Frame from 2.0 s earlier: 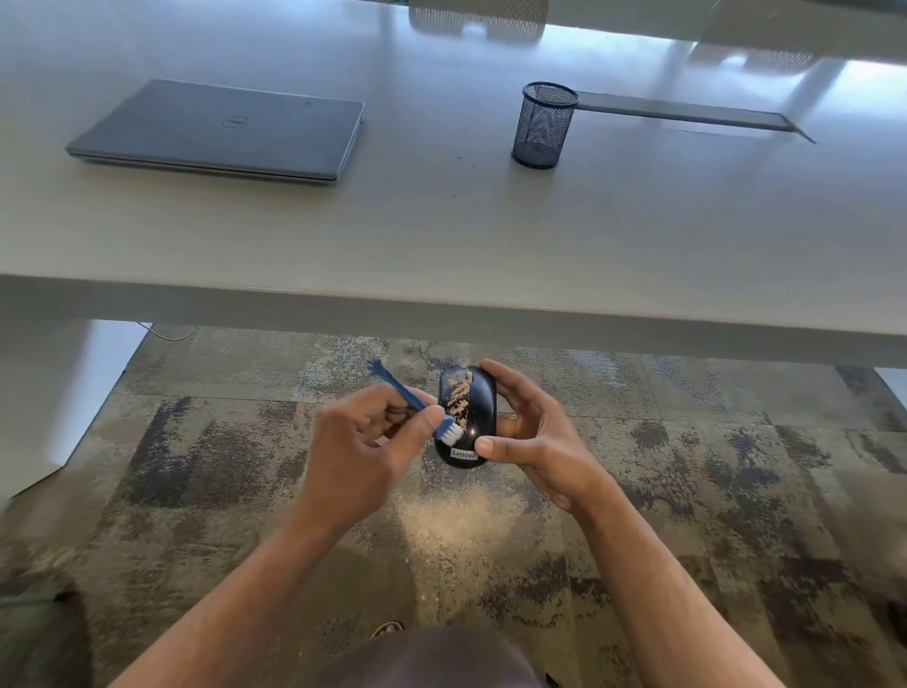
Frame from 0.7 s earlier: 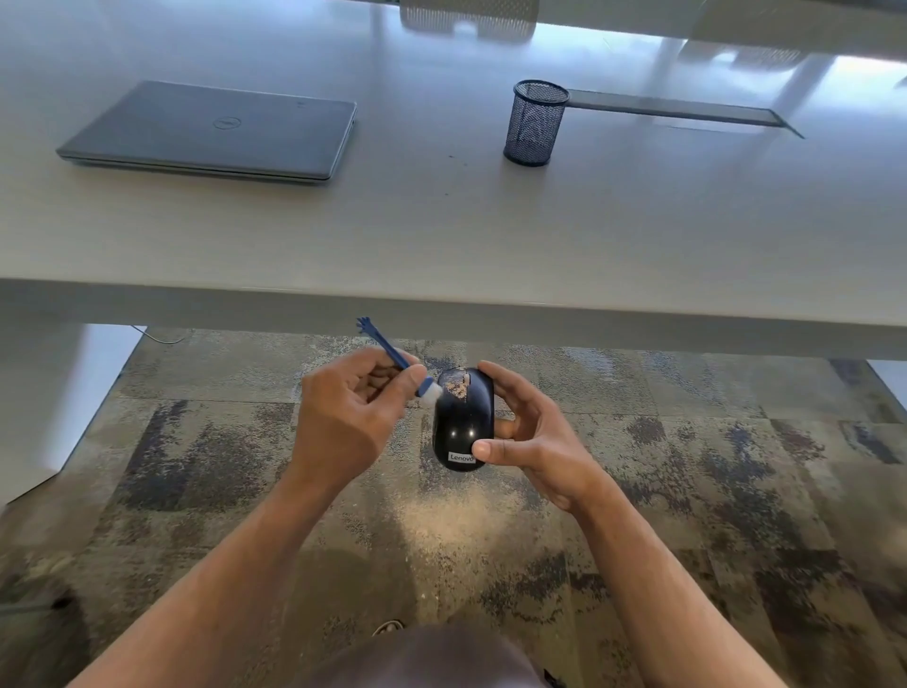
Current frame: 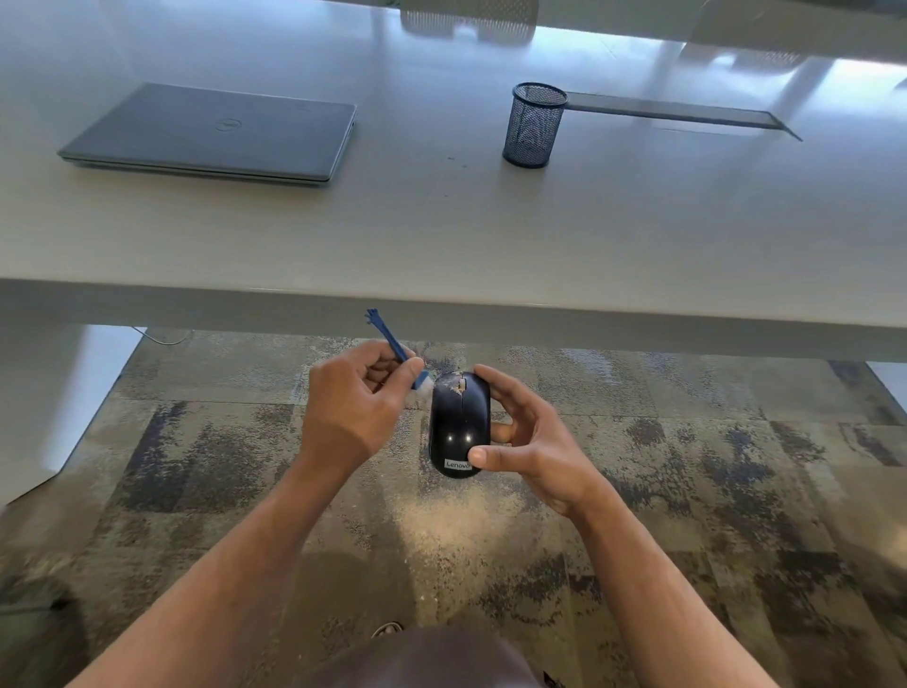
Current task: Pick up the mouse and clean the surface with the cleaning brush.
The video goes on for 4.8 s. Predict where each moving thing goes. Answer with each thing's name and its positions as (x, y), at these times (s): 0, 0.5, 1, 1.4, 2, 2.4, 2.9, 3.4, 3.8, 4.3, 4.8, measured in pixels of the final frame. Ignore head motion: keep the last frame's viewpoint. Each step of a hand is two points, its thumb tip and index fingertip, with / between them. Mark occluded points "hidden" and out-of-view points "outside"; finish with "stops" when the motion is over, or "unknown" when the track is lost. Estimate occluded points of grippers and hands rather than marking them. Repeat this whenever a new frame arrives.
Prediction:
black Lenovo mouse: (461, 424) (458, 429) (459, 432) (456, 435) (459, 440) (455, 445) (464, 441) (458, 446) (463, 446) (460, 446) (472, 423)
blue cleaning brush: (401, 352) (443, 378) (405, 353) (422, 361) (414, 329) (433, 335) (412, 348) (433, 336) (418, 335) (408, 340) (412, 418)
left hand: (421, 360)/(421, 360) (457, 391)/(456, 383) (421, 363)/(421, 362) (436, 375)/(436, 373) (429, 337)/(432, 330) (445, 347)/(449, 339) (427, 358)/(432, 354) (448, 350)/(452, 345) (435, 343)/(436, 342) (424, 347)/(426, 346) (432, 434)/(435, 427)
right hand: (470, 458)/(473, 376) (467, 462)/(470, 379) (471, 467)/(472, 382) (469, 470)/(467, 383) (473, 478)/(471, 388) (470, 480)/(465, 389) (478, 477)/(474, 388) (472, 482)/(467, 391) (475, 483)/(471, 392) (469, 485)/(467, 390) (484, 461)/(483, 373)

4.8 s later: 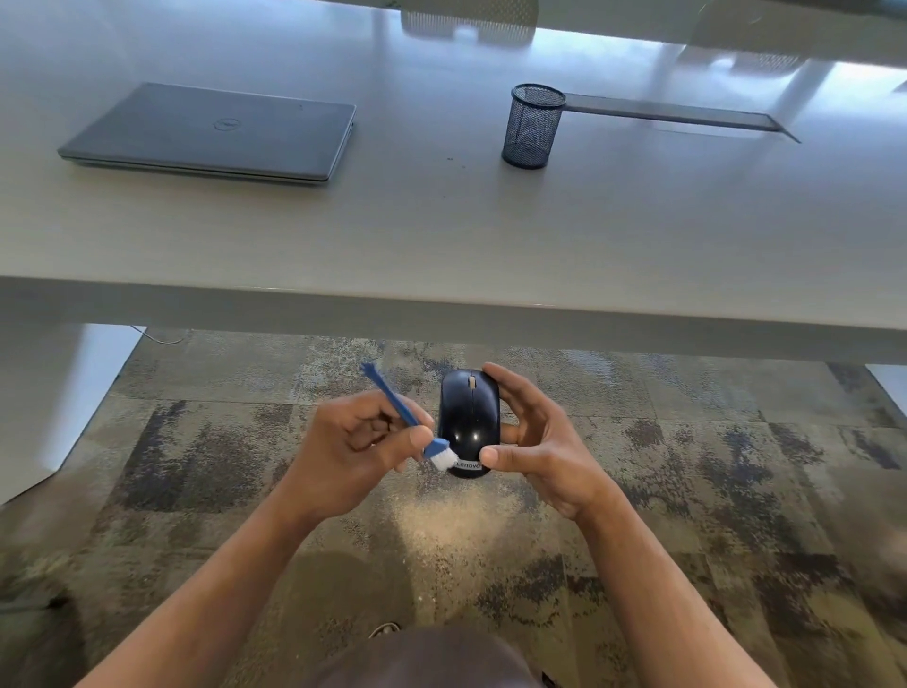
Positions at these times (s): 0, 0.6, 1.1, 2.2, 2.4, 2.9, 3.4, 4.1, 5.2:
black Lenovo mouse: (469, 423) (463, 433) (464, 428) (466, 434) (463, 433) (463, 446) (452, 462) (455, 463) (453, 447)
blue cleaning brush: (408, 417) (405, 349) (443, 381) (369, 346) (376, 346) (377, 340) (428, 349) (409, 353) (419, 357)
left hand: (428, 432)/(432, 426) (421, 358)/(421, 353) (459, 397)/(462, 388) (389, 348)/(389, 351) (394, 348)/(396, 351) (388, 344)/(397, 352) (438, 353)/(442, 365) (418, 357)/(430, 367) (430, 363)/(439, 377)
right hand: (480, 460)/(481, 373) (472, 473)/(472, 381) (475, 460)/(476, 376) (475, 475)/(473, 383) (474, 470)/(468, 380) (475, 488)/(466, 389) (467, 499)/(455, 400) (472, 498)/(457, 417) (469, 482)/(457, 403)

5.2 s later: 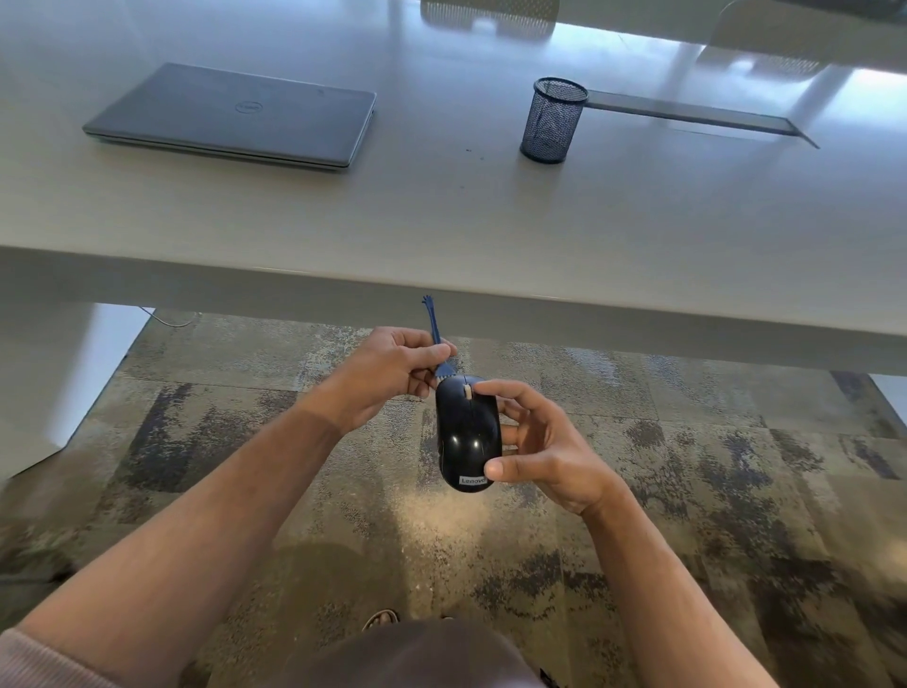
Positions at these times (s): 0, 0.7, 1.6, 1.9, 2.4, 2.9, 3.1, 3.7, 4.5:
blue cleaning brush: (438, 343) (436, 339) (434, 321) (443, 339) (453, 330) (444, 325) (454, 334) (442, 329) (438, 325)
left hand: (448, 350)/(457, 363) (444, 345)/(454, 355) (442, 326)/(453, 335) (450, 346)/(458, 356) (462, 336)/(472, 346) (454, 332)/(464, 341) (462, 344)/(472, 351) (451, 336)/(461, 344) (450, 334)/(453, 342)

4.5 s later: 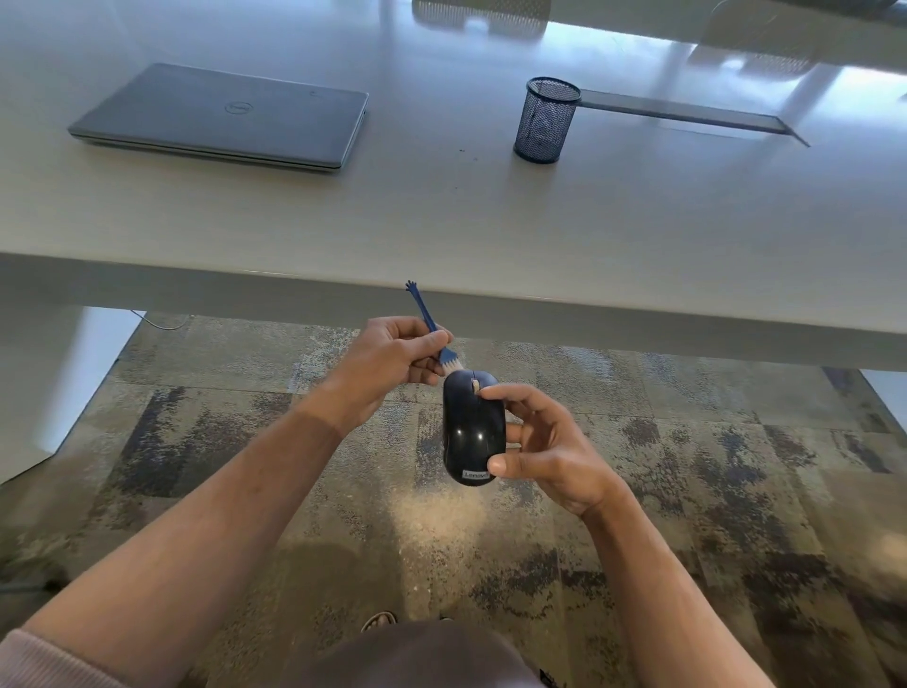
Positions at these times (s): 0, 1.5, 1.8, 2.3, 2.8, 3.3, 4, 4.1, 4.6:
blue cleaning brush: (432, 328) (443, 348) (432, 339) (432, 335) (439, 338) (414, 329) (404, 333) (399, 313) (423, 316)
left hand: (445, 337)/(448, 345) (451, 351)/(462, 364) (439, 342)/(453, 352) (439, 340)/(451, 351) (448, 345)/(456, 357) (423, 336)/(431, 346) (416, 345)/(424, 347) (409, 324)/(418, 325) (433, 324)/(437, 328)
right hand: (485, 462)/(480, 394) (494, 465)/(487, 396) (487, 467)/(478, 398) (492, 460)/(486, 394) (488, 464)/(479, 397) (492, 450)/(487, 367) (481, 453)/(475, 368) (477, 454)/(472, 370) (470, 469)/(466, 378)

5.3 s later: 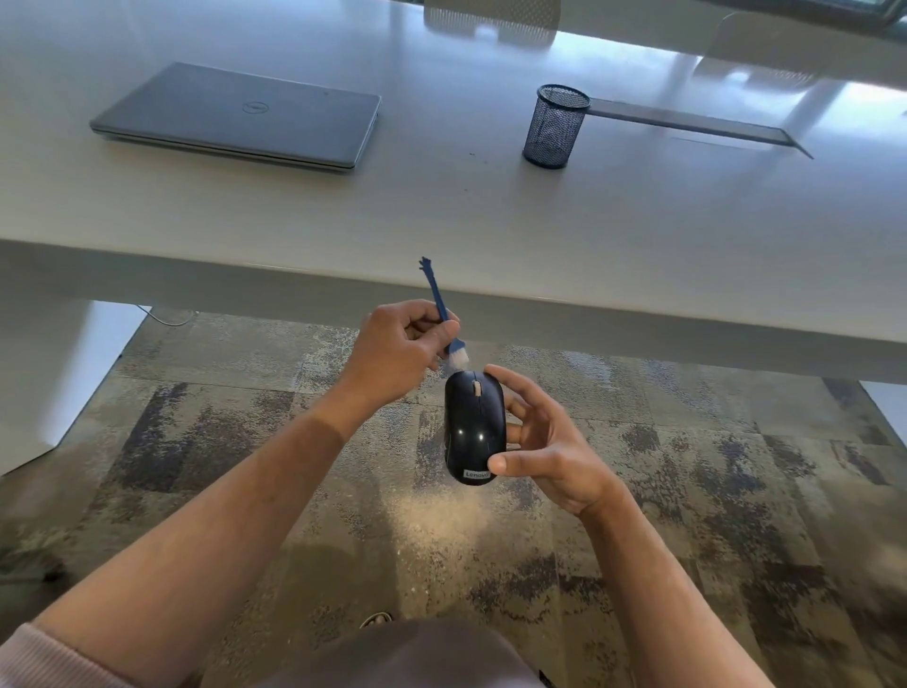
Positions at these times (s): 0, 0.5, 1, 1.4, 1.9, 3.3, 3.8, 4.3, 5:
black Lenovo mouse: (475, 427) (481, 405) (474, 394) (469, 390) (479, 384) stops
blue cleaning brush: (444, 314) (412, 327) (401, 355) (381, 327) (397, 378) (412, 375) (400, 343) (409, 352) (420, 393)
left hand: (453, 325)/(456, 322) (430, 337)/(432, 334) (420, 364)/(422, 357) (400, 335)/(402, 327) (414, 390)/(418, 380) (429, 387)/(433, 375) (417, 352)/(421, 345) (428, 365)/(432, 353) (434, 406)/(441, 393)
right hand: (488, 465)/(480, 376) (494, 443)/(486, 358) (485, 432)/(478, 351) (484, 427)/(473, 347) (494, 420)/(484, 342) (489, 420)/(480, 345) (497, 423)/(485, 346) stops

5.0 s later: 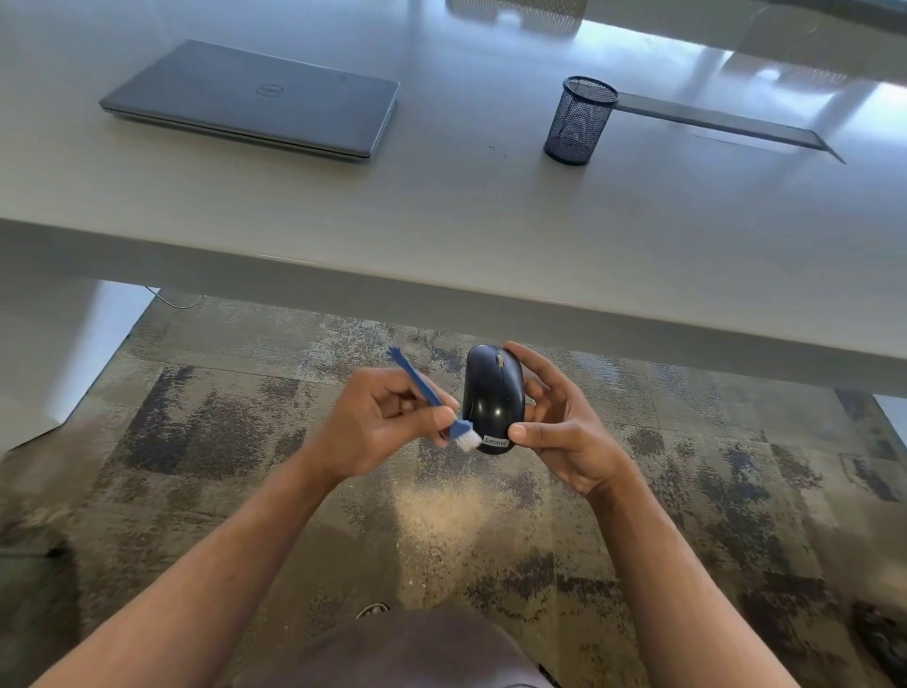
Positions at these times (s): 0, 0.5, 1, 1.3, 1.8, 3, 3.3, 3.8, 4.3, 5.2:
black Lenovo mouse: (493, 399) (487, 411) (489, 408) (481, 415) (485, 415) (491, 405) (490, 410) (488, 404) (498, 396) (498, 390)
blue cleaning brush: (432, 399) (432, 335) (446, 391) (445, 352) (467, 374) (420, 400) (413, 345) (413, 346) (423, 405) (427, 400)
left hand: (447, 414)/(454, 401) (447, 346)/(448, 339) (459, 408)/(463, 399) (457, 368)/(461, 360) (479, 390)/(481, 384) (435, 413)/(444, 400) (433, 356)/(434, 343) (431, 354)/(434, 347) (439, 417)/(442, 407) (442, 409)/(444, 401)
right hand: (505, 439)/(499, 354) (502, 450)/(492, 365) (499, 448)/(492, 362) (495, 452)/(485, 368) (497, 450)/(491, 368) (501, 445)/(494, 360) (504, 448)/(490, 361) (502, 444)/(488, 357) (510, 435)/(501, 354) (511, 429)/(505, 350)

